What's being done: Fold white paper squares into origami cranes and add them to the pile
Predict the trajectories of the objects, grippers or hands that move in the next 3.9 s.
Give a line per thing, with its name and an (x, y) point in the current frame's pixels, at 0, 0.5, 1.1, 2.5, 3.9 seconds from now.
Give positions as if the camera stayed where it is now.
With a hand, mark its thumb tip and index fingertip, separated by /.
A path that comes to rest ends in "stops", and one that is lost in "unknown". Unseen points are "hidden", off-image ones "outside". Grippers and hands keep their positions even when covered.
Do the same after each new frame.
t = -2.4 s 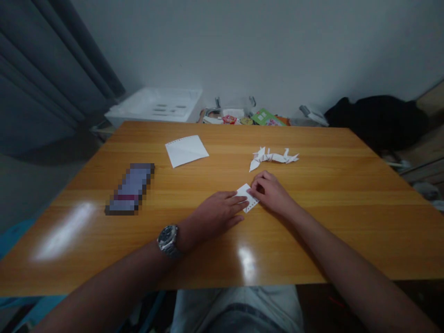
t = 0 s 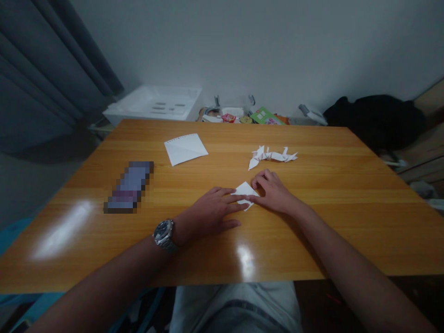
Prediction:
left hand: (240, 225)/(251, 208) (240, 225)/(250, 208) (239, 228)/(248, 211) (238, 230)/(249, 211) (232, 203)/(236, 193)
right hand: (247, 197)/(254, 190) (252, 188)/(253, 189) (251, 188)/(255, 190) (252, 189)/(255, 190) (247, 197)/(236, 190)

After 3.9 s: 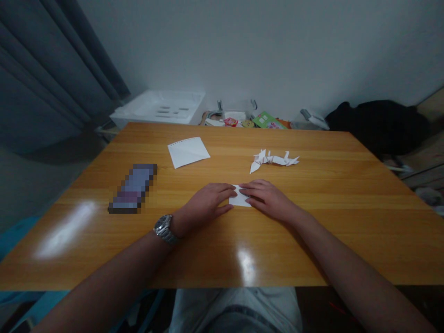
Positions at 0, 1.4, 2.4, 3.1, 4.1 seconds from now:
left hand: (233, 206)/(237, 196) (236, 203)/(234, 201) (236, 199)/(234, 198) (238, 205)/(240, 198) (242, 217)/(244, 203)
right hand: (248, 199)/(237, 193) (243, 208)/(236, 196) (243, 202)/(237, 196) (247, 195)/(243, 194) (256, 193)/(248, 190)

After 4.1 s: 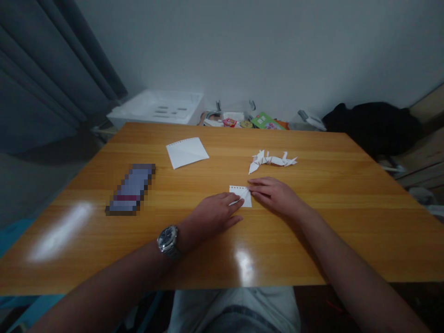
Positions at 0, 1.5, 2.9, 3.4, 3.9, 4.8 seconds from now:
right hand: (254, 193)/(247, 191) (256, 196)/(247, 192) (256, 202)/(247, 189) (255, 206)/(245, 192) (255, 205)/(245, 192) (256, 195)/(247, 186)

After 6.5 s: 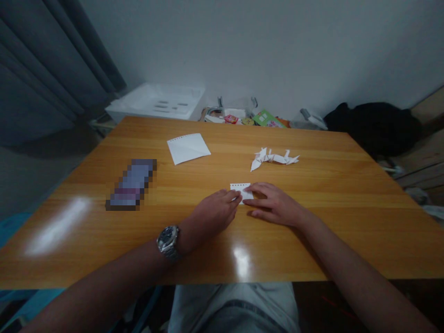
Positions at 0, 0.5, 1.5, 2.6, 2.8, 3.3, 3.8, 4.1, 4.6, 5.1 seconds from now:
left hand: (236, 209)/(242, 200) (235, 210)/(242, 199) (239, 212)/(247, 203) (241, 215)/(247, 205) (241, 216)/(246, 205) (241, 216)/(246, 204) (241, 218)/(246, 204) (241, 217)/(246, 204) (241, 214)/(245, 204) (236, 208)/(237, 193)
right hand: (253, 214)/(245, 205) (255, 214)/(243, 204) (256, 210)/(245, 199) (257, 199)/(246, 189) (257, 196)/(246, 187) (257, 193)/(247, 183) (254, 201)/(242, 187) (256, 195)/(246, 181) (255, 196)/(245, 182) (253, 201)/(244, 188)

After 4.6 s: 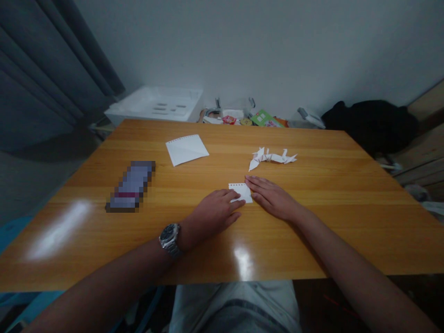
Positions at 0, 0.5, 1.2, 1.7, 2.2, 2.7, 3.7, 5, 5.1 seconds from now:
left hand: (239, 214)/(244, 204) (235, 208)/(236, 193) (235, 204)/(235, 195) (236, 199)/(236, 195) (237, 201)/(238, 190) (235, 192)/(235, 191) (235, 204)/(238, 194) stops
right hand: (253, 196)/(244, 182) (252, 200)/(243, 188) (247, 200)/(244, 191) (246, 208)/(238, 190) (245, 193)/(240, 193) (242, 195)/(239, 192) (246, 191)/(241, 185) (246, 197)/(239, 195) (246, 197)/(240, 196)

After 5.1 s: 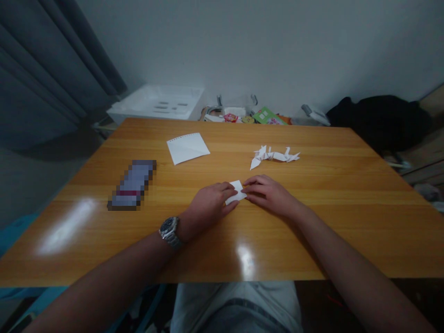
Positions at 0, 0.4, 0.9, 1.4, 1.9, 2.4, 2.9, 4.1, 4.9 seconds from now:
left hand: (237, 202)/(238, 195) (237, 208)/(241, 204) (240, 212)/(244, 207) (242, 216)/(248, 203) (242, 217)/(248, 205) (242, 213)/(247, 204) (242, 215)/(249, 205) (242, 218)/(249, 206) (242, 222)/(250, 207)
right hand: (247, 196)/(242, 195) (249, 193)/(247, 196) (251, 188)/(251, 191) (250, 188)/(252, 190) (249, 189)/(253, 190) (249, 188)/(253, 190) (249, 187)/(253, 191) (251, 190)/(254, 190) (250, 189)/(255, 187)

